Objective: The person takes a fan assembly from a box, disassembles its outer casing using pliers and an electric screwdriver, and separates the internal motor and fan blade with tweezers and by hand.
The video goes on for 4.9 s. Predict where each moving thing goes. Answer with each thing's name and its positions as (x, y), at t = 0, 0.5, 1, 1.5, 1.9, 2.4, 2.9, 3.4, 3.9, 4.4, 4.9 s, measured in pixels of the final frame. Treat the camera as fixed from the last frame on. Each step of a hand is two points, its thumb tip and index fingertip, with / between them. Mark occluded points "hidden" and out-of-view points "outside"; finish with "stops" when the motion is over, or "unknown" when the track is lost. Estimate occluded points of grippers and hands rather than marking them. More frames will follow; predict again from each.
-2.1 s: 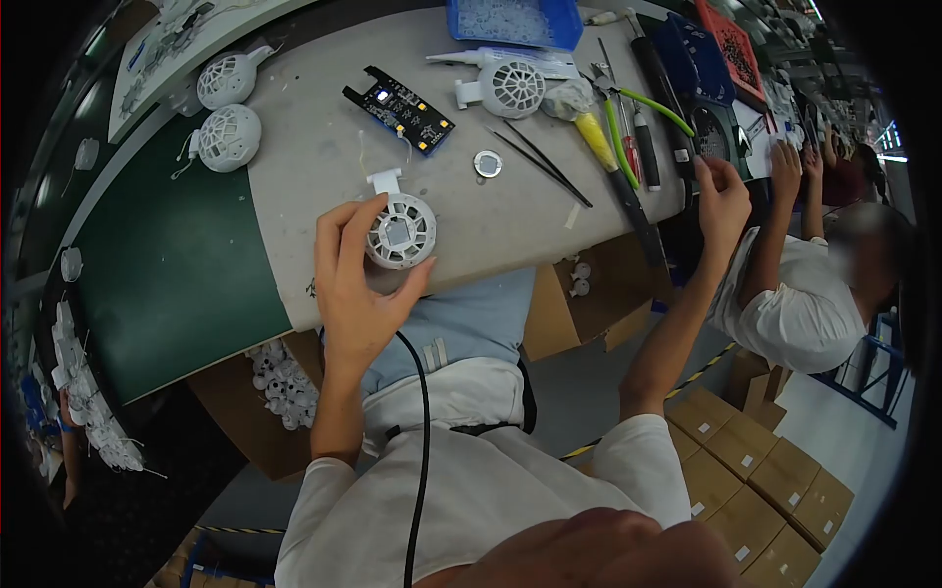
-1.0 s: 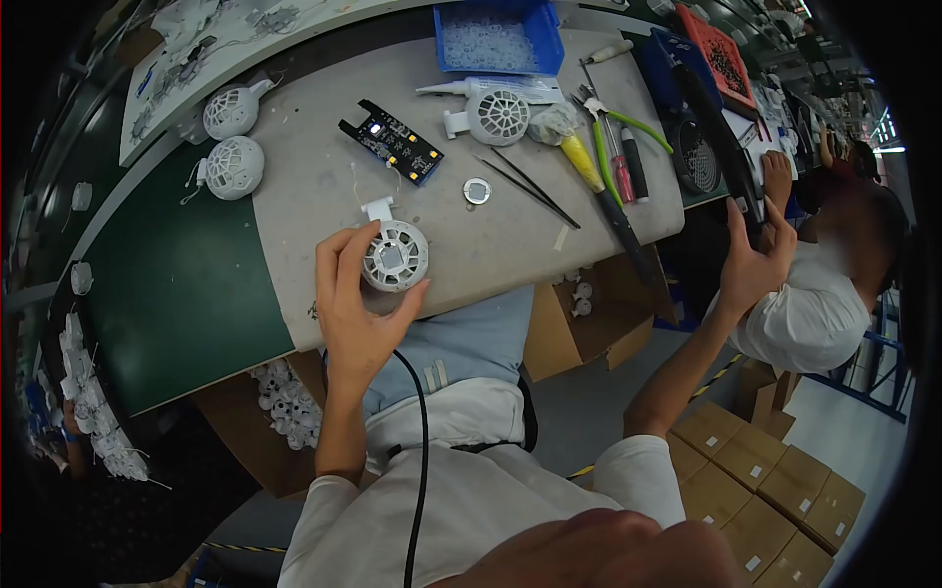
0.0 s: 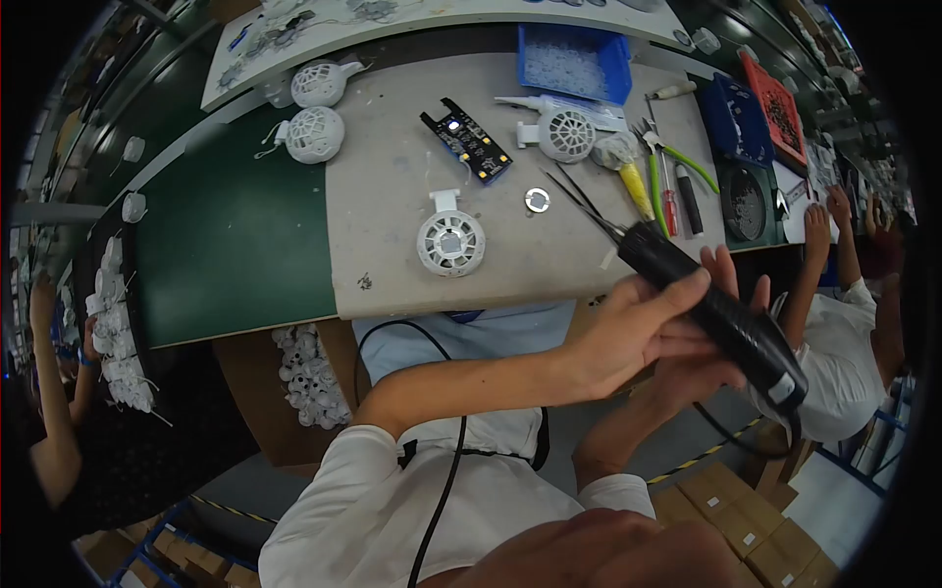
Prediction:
black electric screwdriver: (706, 312) (805, 333) (835, 284) (829, 242) (826, 235) (824, 231) (838, 251) (783, 333) (798, 392) (726, 328) (569, 246)
white fan outer casing with grille: (450, 243) (450, 243) (450, 243) (449, 240) (448, 241) (449, 240) (455, 238) (454, 237) (454, 237) (454, 237) (476, 249)
left hand: (689, 267)/(710, 280) (456, 331)/(455, 289) (447, 277)/(407, 207) (455, 273)/(427, 211) (452, 272)/(426, 211) (454, 271)/(425, 210) (461, 268)/(429, 209) (662, 304)/(674, 279) (763, 237)/(757, 223) (441, 260)/(399, 198) (479, 280)/(462, 221)
right hand: (757, 387)/(758, 279) (856, 375)/(865, 298) (872, 322)/(867, 246) (872, 280)/(848, 207) (867, 260)/(837, 194) (865, 250)/(833, 195) (878, 305)/(868, 226) (868, 384)/(866, 334) (843, 451)/(851, 387) (812, 420)/(807, 296) (758, 415)/(632, 154)

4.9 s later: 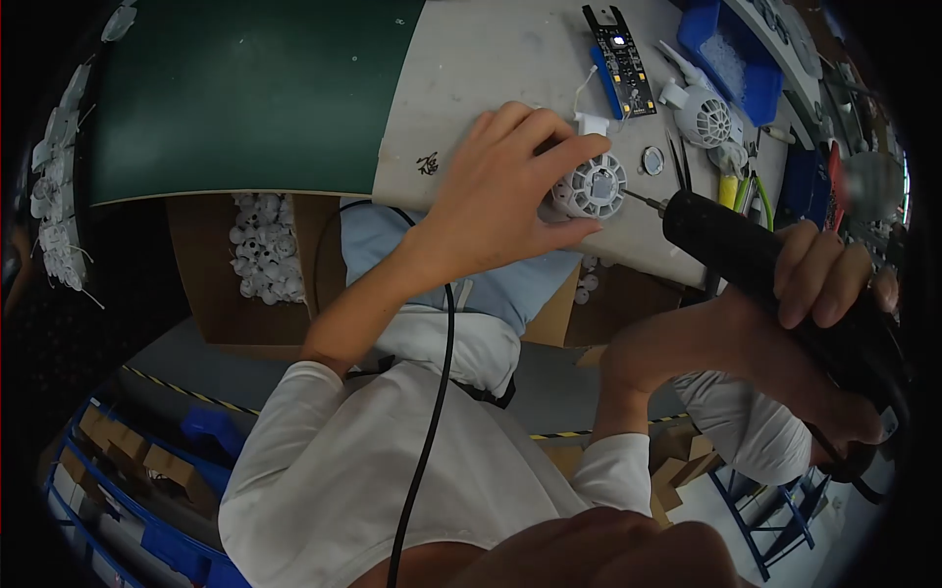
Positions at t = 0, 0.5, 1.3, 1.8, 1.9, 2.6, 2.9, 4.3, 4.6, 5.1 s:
black electric screwdriver: (780, 291) (792, 305) (775, 271) (770, 266) (768, 263) (773, 261) (782, 270) (792, 373) (785, 376) (779, 359)
left hand: (578, 221)/(605, 151) (579, 225)/(602, 150) (580, 221)/(598, 148) (581, 224)/(600, 150) (581, 225)/(600, 151) (580, 226)/(601, 152) (580, 227)/(599, 148) (624, 189)/(625, 186) (627, 160)/(626, 151) (541, 134)/(545, 110)
right hand: (831, 487)/(877, 294) (859, 462)/(891, 308) (834, 483)/(864, 279) (812, 511)/(863, 258) (792, 523)/(850, 273) (808, 515)/(873, 266) (809, 532)/(889, 311) (792, 522)/(853, 397) (787, 513)/(843, 397) (787, 507)/(847, 378)

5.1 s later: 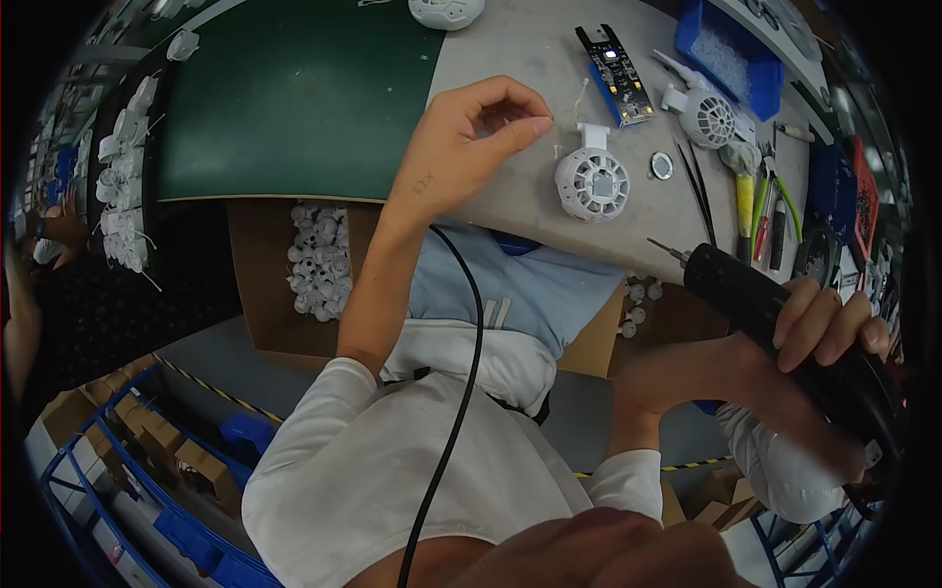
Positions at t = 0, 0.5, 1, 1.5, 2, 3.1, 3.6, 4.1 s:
black electric screwdriver: (790, 335) (750, 235) (735, 220) (700, 196) (718, 209) (802, 375) (822, 297) (811, 261)
left hand: (540, 141)/(542, 121) (590, 222)/(598, 150) (592, 221)/(593, 151) (591, 222)/(592, 152) (590, 220)/(587, 154) (578, 189)/(584, 177) (540, 153)/(541, 142) (541, 151)/(540, 141)
right hand: (812, 515)/(868, 340) (837, 495)/(856, 230) (836, 496)/(820, 166) (839, 507)/(741, 90) (835, 520)/(755, 130) (834, 434)/(830, 368) (831, 338)/(825, 323) (824, 324)/(814, 295)

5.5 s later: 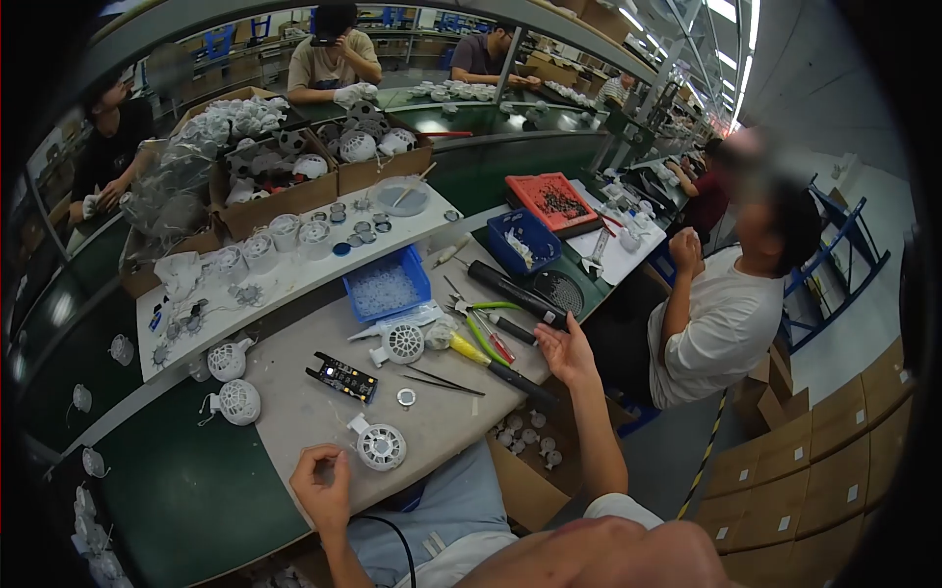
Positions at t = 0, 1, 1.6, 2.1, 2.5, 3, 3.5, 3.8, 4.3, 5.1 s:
right hand: (571, 311)/(537, 326) (536, 327)/(549, 297) (530, 321)/(538, 290) (526, 316)/(526, 304) (503, 309)/(504, 298) (496, 307)/(505, 299) (494, 311)/(505, 300) (508, 314)/(509, 301) (502, 314)/(509, 302) (438, 414)/(432, 403)

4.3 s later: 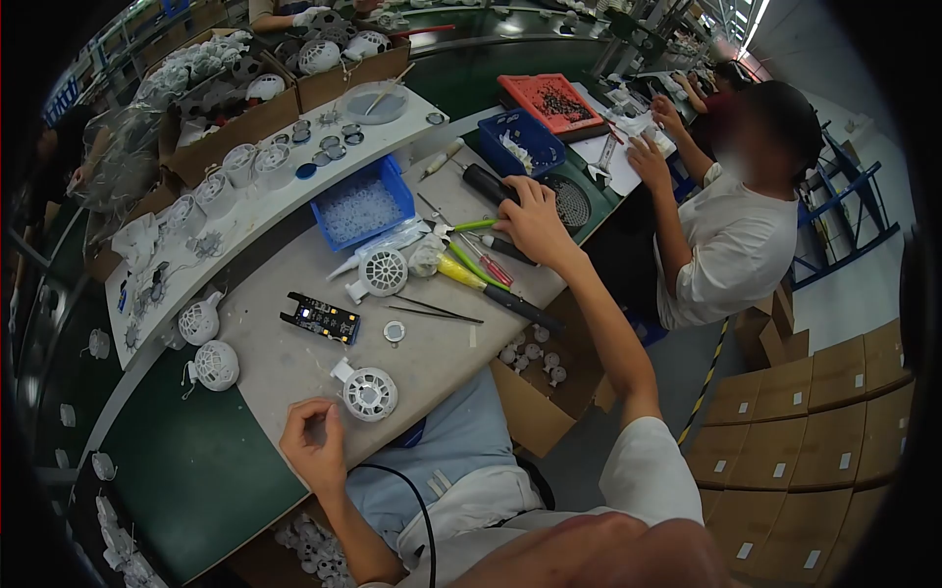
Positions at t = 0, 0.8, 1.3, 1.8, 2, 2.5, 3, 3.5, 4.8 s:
left hand: (332, 410)/(326, 407) (336, 403)/(329, 398) (495, 203)/(496, 192) (418, 202)/(413, 186) (355, 367)/(332, 340) (319, 407)/(318, 403) (318, 407)/(307, 394) (312, 395)/(307, 389) (451, 189)/(426, 178)
right hand: (499, 228)/(507, 214) (429, 353)/(422, 341) (429, 335)/(427, 326) (429, 337)/(427, 329) (426, 334)/(424, 329) (425, 338)/(421, 332) (394, 354)/(388, 349) (404, 352)/(399, 346) (402, 355)/(400, 346)

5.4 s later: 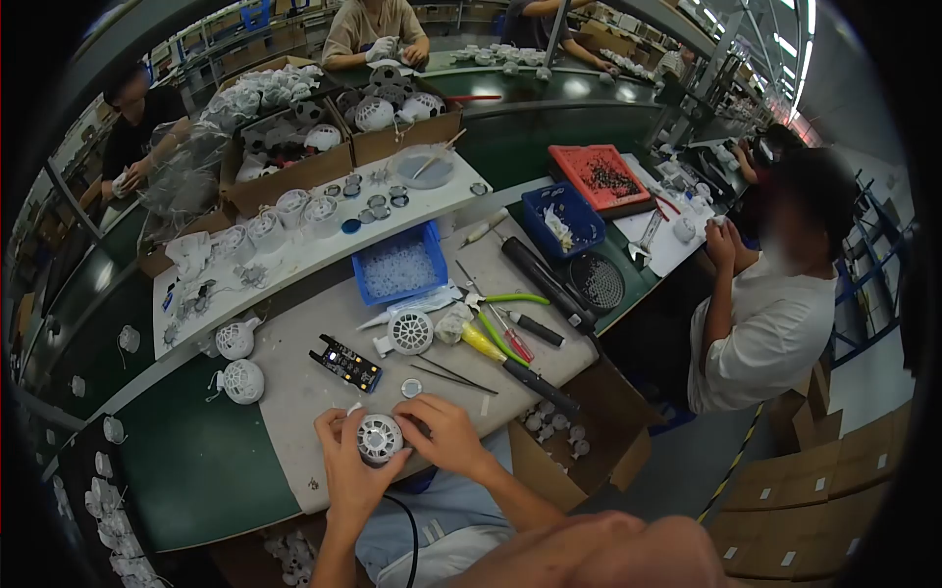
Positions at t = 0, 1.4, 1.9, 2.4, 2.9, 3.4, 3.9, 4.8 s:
white fan outer casing with grille: (378, 438) (363, 438) (363, 439) (364, 440) (361, 440) (351, 434) (282, 452) (279, 450)
left hand: (403, 455)/(363, 412) (377, 461)/(350, 410) (376, 459)/(351, 410) (378, 461)/(353, 413) (377, 462)/(351, 413) (364, 462)/(334, 407) (321, 451)/(266, 413) (366, 463)/(355, 422)
right hand: (401, 419)/(401, 411) (380, 459)/(364, 411) (382, 462)/(366, 416) (386, 465)/(369, 420) (385, 466)/(371, 418) (397, 445)/(393, 397) (395, 450)/(383, 397) (396, 458)/(380, 407)

